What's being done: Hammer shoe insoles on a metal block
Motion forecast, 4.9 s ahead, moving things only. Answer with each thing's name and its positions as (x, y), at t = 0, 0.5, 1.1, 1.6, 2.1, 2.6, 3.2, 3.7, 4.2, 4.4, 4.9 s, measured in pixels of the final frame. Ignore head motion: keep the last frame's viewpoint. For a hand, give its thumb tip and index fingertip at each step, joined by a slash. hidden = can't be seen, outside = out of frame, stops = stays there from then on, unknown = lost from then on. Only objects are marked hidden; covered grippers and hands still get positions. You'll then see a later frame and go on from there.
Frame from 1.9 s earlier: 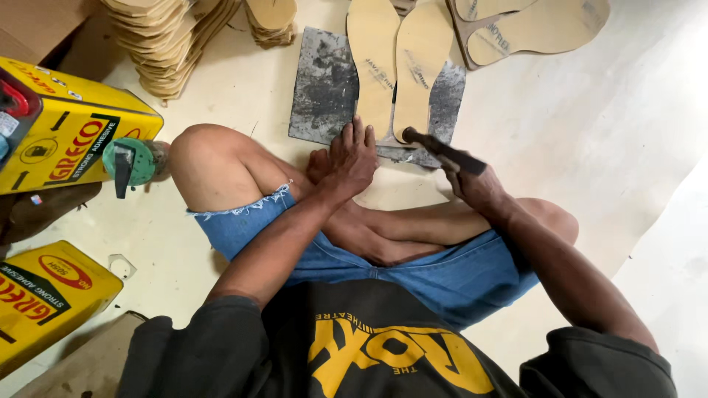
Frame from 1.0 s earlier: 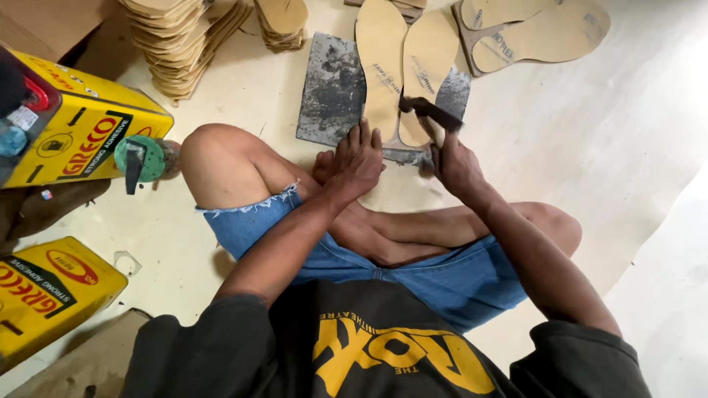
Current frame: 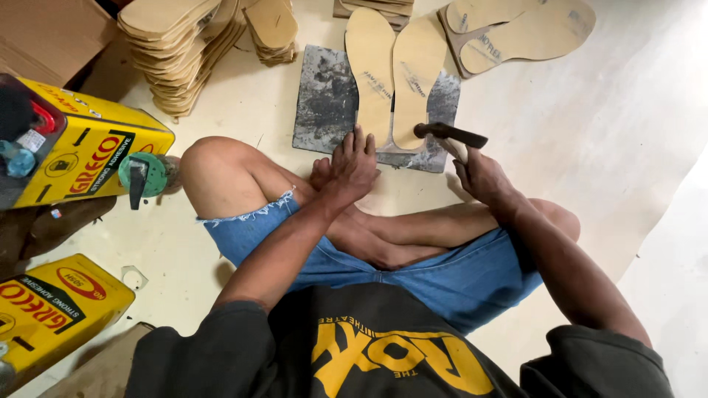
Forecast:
wooden-handled hammer: (455, 146) (447, 126) (405, 131) (407, 138) (394, 167) (381, 136) (381, 96) (408, 136) (411, 159) (395, 144) (395, 132)
pair of tan insoles: (394, 80) (391, 87) (387, 80) (385, 81) (380, 86) stops
left hand: (377, 174)/(369, 138) (378, 174)/(370, 137) (376, 181)/(362, 142) (372, 164)/(361, 139) (325, 119)/(315, 102) (322, 120)/(307, 104) (327, 123)/(308, 109) (338, 128)/(325, 113) (340, 128)/(330, 114) stops
right hand: (451, 160)/(464, 154) (441, 151)/(454, 146) (403, 145)/(416, 137) (405, 161)/(413, 154) (394, 174)/(407, 162) (380, 160)/(390, 148) (379, 129)/(397, 123) (408, 150)/(421, 145) (405, 174)/(419, 169) (397, 171)/(413, 168) (400, 153)/(413, 149)

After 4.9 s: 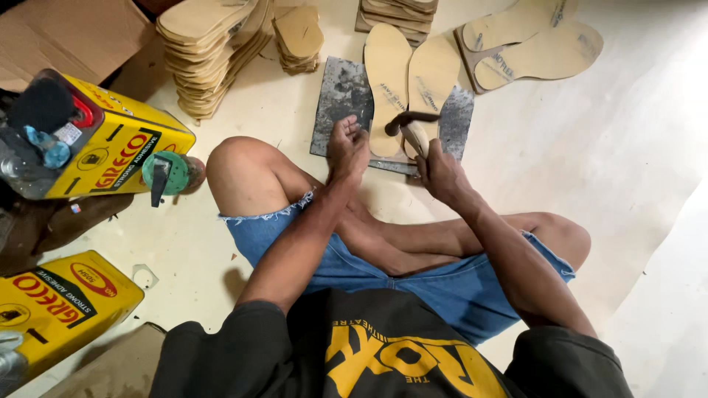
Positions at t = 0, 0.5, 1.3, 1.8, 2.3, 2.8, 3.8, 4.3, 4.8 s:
wooden-handled hammer: (416, 134) (458, 122) (479, 135) (482, 132) (483, 133) (481, 132) (467, 124) (404, 106) (433, 119)
pair of tan insoles: (408, 91) (415, 90) outside outside outside outside outside hidden hidden
pair of tan insoles: (524, 42) (524, 42) (524, 42) (524, 42) (524, 42) (531, 37) (414, 90) (416, 90) (419, 80)
left hand: (363, 129)/(354, 115) (393, 160)/(378, 120) outside (415, 2)/outside (410, 3)/outside (496, 45)/(492, 4) (381, 150)/(367, 119) (383, 150)/(367, 129) (384, 144)/(365, 131)
right hand: (419, 154)/(433, 151) (445, 145)/(448, 143) (457, 143)/(462, 147) (460, 141)/(466, 148) (460, 141)/(467, 146) (459, 139)/(466, 145) (456, 143)/(471, 129) (394, 131)/(407, 115) (422, 138)/(435, 134)

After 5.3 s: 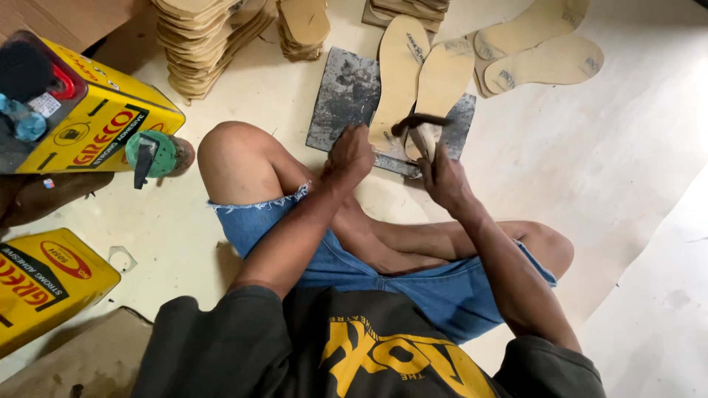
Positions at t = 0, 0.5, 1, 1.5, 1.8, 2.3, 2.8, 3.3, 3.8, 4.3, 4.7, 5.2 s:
wooden-handled hammer: (425, 137) (418, 171) (391, 144) (392, 134) (402, 120) (430, 114) (422, 163) (408, 163) (409, 139) (461, 124) (462, 118) (463, 146)
left hand: (373, 148)/(365, 138) (367, 146)/(365, 134) (347, 134)/(330, 112) (368, 151)/(340, 114) (369, 152)/(344, 116) (370, 150)/(348, 117) (370, 151)/(356, 124) (371, 149)/(354, 120) (370, 149)/(350, 119) (389, 159)/(392, 130) (389, 172)/(399, 137) (388, 174)/(398, 141)
right hand: (420, 163)/(431, 157) (412, 183)/(421, 175) (395, 173)/(406, 167) (392, 156)/(404, 148) (395, 142)/(409, 134) (422, 148)/(435, 149) (422, 173)/(434, 169) (409, 179)/(414, 168) (403, 160)/(415, 155) (439, 149)/(455, 133) (443, 146)/(458, 139) (461, 165)/(475, 157)

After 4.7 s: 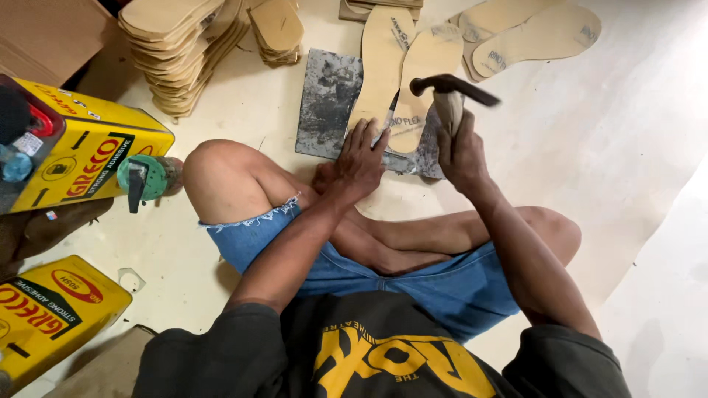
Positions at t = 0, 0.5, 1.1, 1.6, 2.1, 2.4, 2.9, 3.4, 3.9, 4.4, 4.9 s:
wooden-handled hammer: (448, 107) (454, 135) (445, 170) (436, 170) (414, 130) (420, 114) (462, 125) (446, 145) (440, 134) (472, 154) (465, 142)
pair of tan insoles: (400, 80) (396, 89) (398, 85) (401, 81) (402, 83) (401, 79) (400, 82) (400, 82) (401, 83) (391, 94) outside
left hand: (383, 168)/(388, 133) (382, 171)/(388, 137) (381, 169)/(388, 136) (380, 156)/(375, 122) (373, 147)/(371, 124) (375, 146)/(370, 123) (375, 152)/(371, 127) (375, 153)/(372, 126) (378, 148)/(359, 116) (377, 126)/(367, 112) outside
right hand: (431, 138)/(447, 129) (454, 155)/(468, 145) (442, 176)/(451, 165) (429, 180)/(436, 173) (418, 151)/(429, 144) (423, 135)/(437, 128) (451, 152)/(463, 147) (449, 168)/(458, 157) (435, 156)/(448, 150) (455, 157)/(454, 162) (447, 148)/(451, 155)

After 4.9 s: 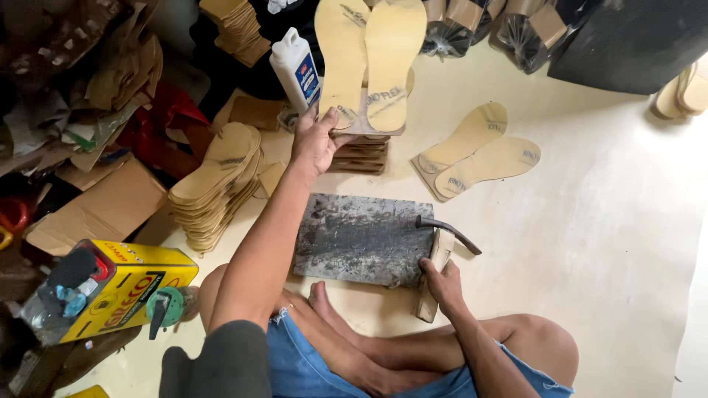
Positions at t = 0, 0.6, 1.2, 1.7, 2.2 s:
wooden-handled hammer: (440, 253) (441, 247) (440, 254) (444, 255) (368, 246)
pair of tan insoles: (368, 64) (364, 99) (364, 99) (364, 99) hidden
pair of tan insoles: (476, 151) (482, 150) (414, 193) (372, 218) (381, 210)
left hand: (336, 115)/(326, 106) (445, 168)/(432, 146) (389, 192)/(388, 183) (360, 275)/(352, 252) (363, 271)/(348, 260)
right hand: (425, 260)/(431, 265) (423, 254)/(431, 262) (421, 256)/(430, 263) (425, 271)/(439, 273) (362, 265)/(376, 250)

